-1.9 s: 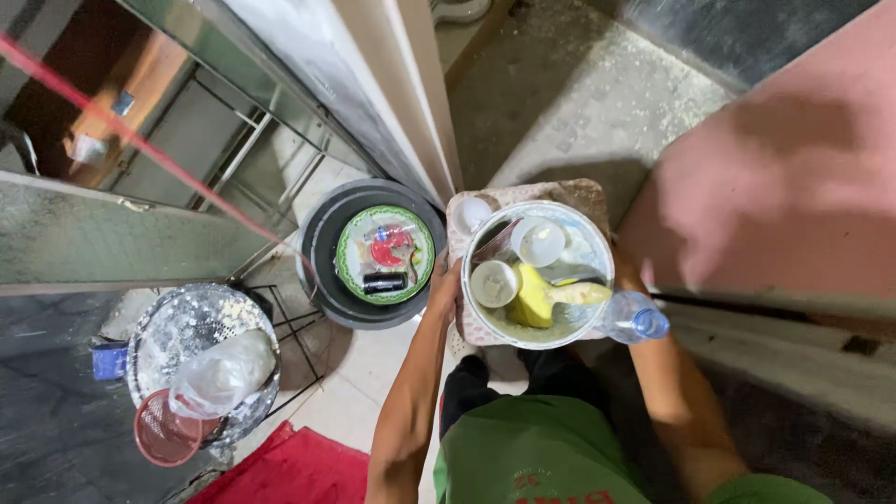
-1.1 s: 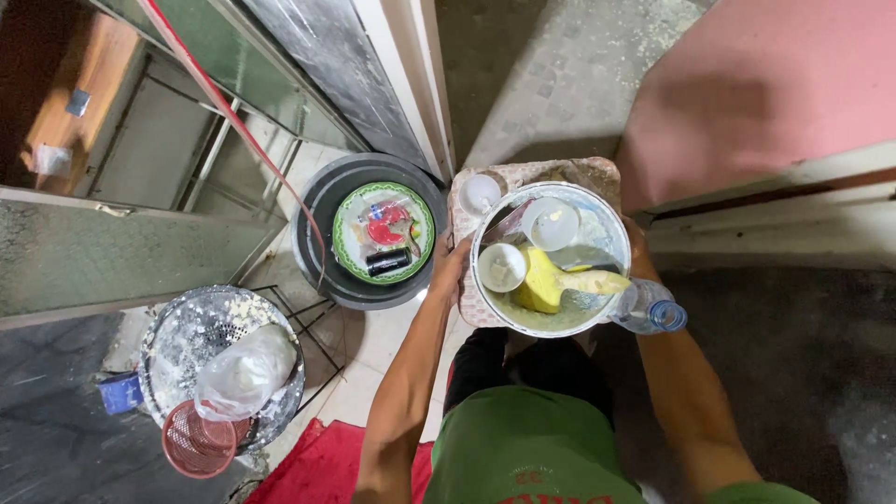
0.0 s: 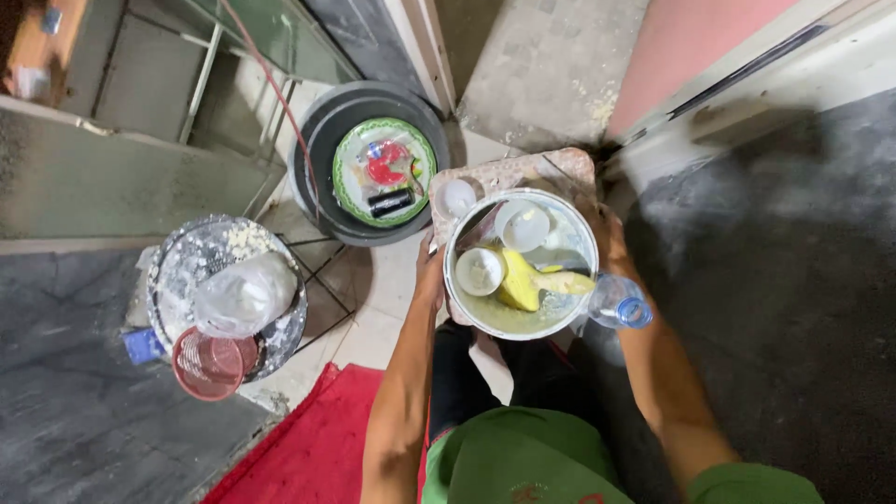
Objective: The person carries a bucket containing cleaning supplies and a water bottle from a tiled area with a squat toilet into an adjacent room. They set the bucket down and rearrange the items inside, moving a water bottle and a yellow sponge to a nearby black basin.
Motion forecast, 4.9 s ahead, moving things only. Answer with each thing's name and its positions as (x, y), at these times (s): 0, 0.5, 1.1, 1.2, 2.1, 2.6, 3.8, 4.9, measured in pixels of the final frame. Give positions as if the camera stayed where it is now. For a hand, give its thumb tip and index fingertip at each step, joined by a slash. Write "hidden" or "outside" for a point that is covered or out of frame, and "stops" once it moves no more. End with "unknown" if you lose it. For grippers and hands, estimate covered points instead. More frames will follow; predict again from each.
pink patterned plastic stool: (512, 224) (481, 254) (449, 278) (443, 283) (391, 317) (382, 304) (388, 282) (392, 278)
white paint bucket: (521, 263) (507, 318) (480, 348) (474, 354) (420, 370) (409, 358) (404, 340) (402, 340)
clear plastic water bottle: (616, 302) (588, 357) (556, 384) (551, 387) (488, 374) (466, 371) (454, 361) (452, 363)
small clear plastic cup: (456, 197) (436, 252) (409, 282) (403, 291) (353, 330) (351, 317) (360, 291) (359, 289)
small clear plastic cup: (522, 225) (504, 286) (475, 312) (468, 318) (411, 338) (402, 329) (404, 316) (403, 316)
plastic cup with white powder: (479, 272) (467, 322) (441, 352) (437, 360) (393, 382) (383, 369) (379, 345) (376, 343)
yellow paintbrush: (536, 281) (515, 332) (489, 360) (483, 365) (431, 375) (418, 365) (412, 348) (409, 349)
left hand: (448, 244)/(436, 229) (429, 287)/(414, 270) (395, 320)/(385, 302) (388, 328)/(377, 310) (348, 362)/(343, 352) (344, 344)/(339, 335) (350, 312)/(346, 303) (357, 310)/(348, 300)
right hand: (582, 201)/(572, 211) (549, 243)/(553, 243) (519, 270)/(527, 267) (514, 275)/(524, 271) (439, 293)/(459, 288) (428, 290)/(445, 287) (434, 280)/(443, 281) (429, 280)/(445, 275)

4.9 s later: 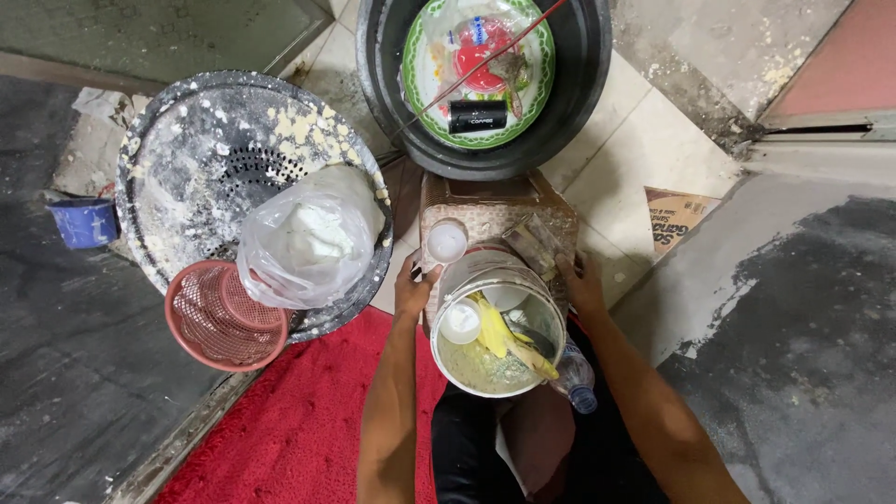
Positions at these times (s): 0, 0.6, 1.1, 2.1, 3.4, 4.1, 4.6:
clear plastic water bottle: (573, 377) (572, 373) (569, 375) (573, 379) (570, 371) (572, 377) (596, 355)
left hand: (440, 269)/(424, 250) (438, 268)/(420, 254) (438, 269)/(422, 254) (440, 272)/(424, 257) (434, 291)/(443, 285) (412, 288)/(425, 281) (411, 279)/(421, 269)
right hand: (559, 257)/(569, 250) (556, 256)/(570, 254) (557, 258)/(569, 254) (557, 261)/(570, 259) (551, 285)/(540, 279) (601, 378)/(588, 334) (603, 384)/(603, 351)

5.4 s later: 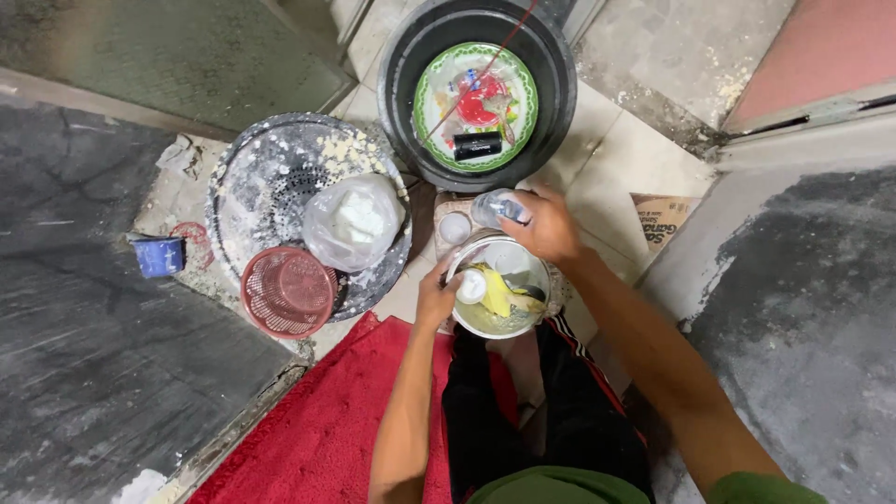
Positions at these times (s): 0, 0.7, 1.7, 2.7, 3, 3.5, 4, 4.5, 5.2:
clear plastic water bottle: (498, 210) (491, 209) (313, 149) (313, 157) stops
small clear plastic cup: (454, 227) (454, 227) hidden (458, 225) (451, 225) (414, 262) (271, 212) (305, 209) (300, 210)
left hand: (462, 277)/(456, 249) (458, 283)/(450, 255) (373, 299)/(379, 291) (446, 242)/(462, 210) (449, 245)/(447, 207) (432, 274)/(398, 236) (294, 229)/(254, 188) (319, 226)/(294, 191) (285, 225)/(275, 216)
right hand: (501, 219)/(507, 196) (484, 217)/(486, 196) (291, 168)/(291, 140) (555, 228)/(558, 215) (553, 234)/(556, 222) (518, 202)/(518, 189) (422, 216)/(419, 194) (422, 221)/(427, 203) (495, 242)/(500, 225)

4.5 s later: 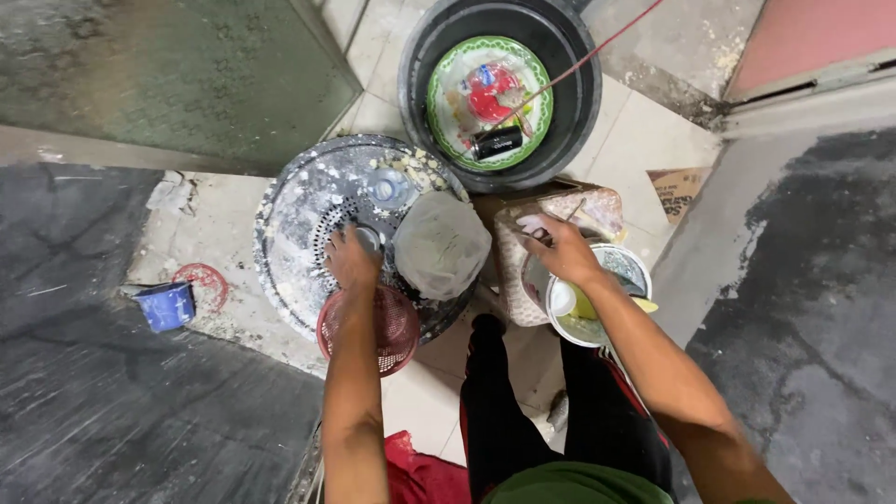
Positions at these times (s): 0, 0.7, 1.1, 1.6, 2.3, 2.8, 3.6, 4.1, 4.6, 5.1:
small clear plastic cup: (584, 264) (584, 264) (584, 264) (584, 264) hidden hidden (547, 274) (585, 273) (583, 298) (541, 301)
yellow paintbrush: (596, 302) (596, 302) (596, 302) (596, 302) (608, 303) (629, 287) (676, 284) (652, 283) (603, 276) (604, 274)
left hand: (381, 257)/(349, 223) (388, 269)/(375, 261) (593, 314)/(596, 297) (620, 317)/(622, 288) (656, 326)/(654, 302) (575, 276)/(576, 267) (568, 271)/(562, 262) (580, 297)/(576, 291) (593, 324)/(580, 302) (549, 330)/(536, 317)
right hand: (524, 242)/(523, 221) (602, 252)/(601, 234) (629, 277)/(634, 259) (638, 302)/(640, 282) (639, 333)/(630, 302) (662, 298)/(657, 290) (707, 287)/(699, 277) (678, 283)/(672, 283) (619, 281)/(617, 279) (611, 269)/(616, 243)

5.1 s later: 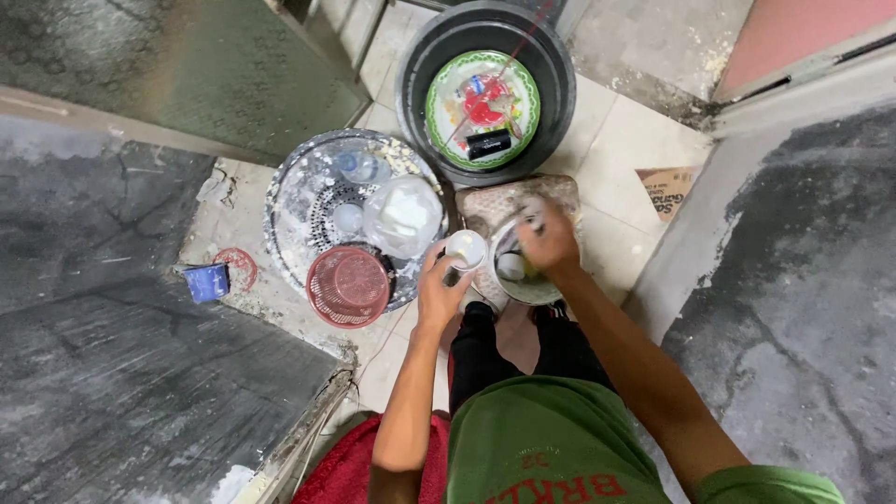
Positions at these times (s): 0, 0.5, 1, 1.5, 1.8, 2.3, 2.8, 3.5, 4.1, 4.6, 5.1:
small clear plastic cup: (466, 251) (364, 260) (314, 224) (321, 216) (310, 213) stops
plastic cup with white powder: (511, 265) hidden hidden hidden hidden hidden hidden hidden (543, 276) (524, 274) (399, 265)
left hand: (472, 275)/(461, 263) (376, 278)/(356, 265) (324, 239)/(295, 221) (338, 236)/(305, 216) (318, 234)/(293, 221) (423, 261)/(425, 252) (523, 284)/(524, 264) (508, 272)/(506, 258) (532, 268)/(522, 254) (509, 277)/(504, 272) (388, 267)/(383, 256)
right hand: (522, 223)/(526, 202) (378, 255)/(376, 242) (326, 216)/(323, 205) (327, 212)/(327, 198) (313, 213)/(310, 196) (471, 236)/(467, 227) (548, 265)/(547, 256) (555, 268)/(550, 261) (564, 276)/(559, 258) (541, 271)/(533, 257) (407, 289)/(403, 244)

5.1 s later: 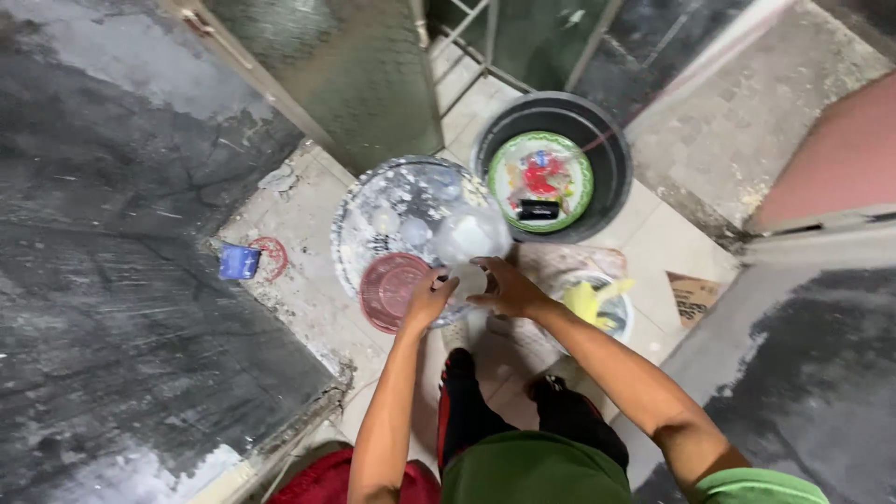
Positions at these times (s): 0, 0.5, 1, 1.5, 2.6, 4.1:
plastic cup with white powder: (468, 281) (405, 237) (405, 206) stops
left hand: (455, 281)/(449, 271) (395, 245)/(389, 237) (386, 224)/(388, 220) (382, 237)/(375, 226) (388, 243)/(379, 232) (571, 326)/(571, 319)
right hand: (473, 303)/(475, 264) (404, 258)/(405, 217) (403, 225)/(413, 189) (411, 229)/(421, 199) (433, 258)/(429, 241) (612, 350)/(610, 339)

